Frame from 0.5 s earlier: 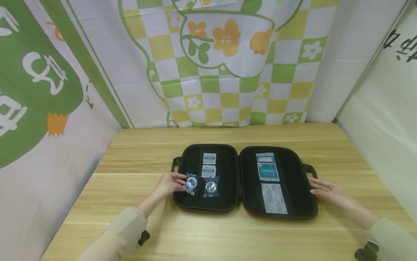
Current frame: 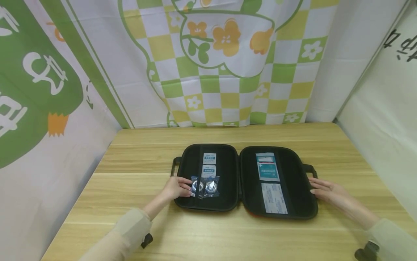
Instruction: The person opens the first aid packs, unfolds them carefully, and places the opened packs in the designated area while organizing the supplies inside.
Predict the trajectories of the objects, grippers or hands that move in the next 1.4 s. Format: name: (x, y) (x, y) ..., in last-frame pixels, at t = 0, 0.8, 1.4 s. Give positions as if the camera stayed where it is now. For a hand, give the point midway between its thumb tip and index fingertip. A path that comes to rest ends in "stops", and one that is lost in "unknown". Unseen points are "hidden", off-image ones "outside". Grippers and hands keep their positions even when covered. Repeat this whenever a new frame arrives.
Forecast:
tape roll in clear blue wrapper: (197, 186) (205, 187) (209, 186)
tape roll in clear blue wrapper: (211, 187) (218, 189) (222, 190)

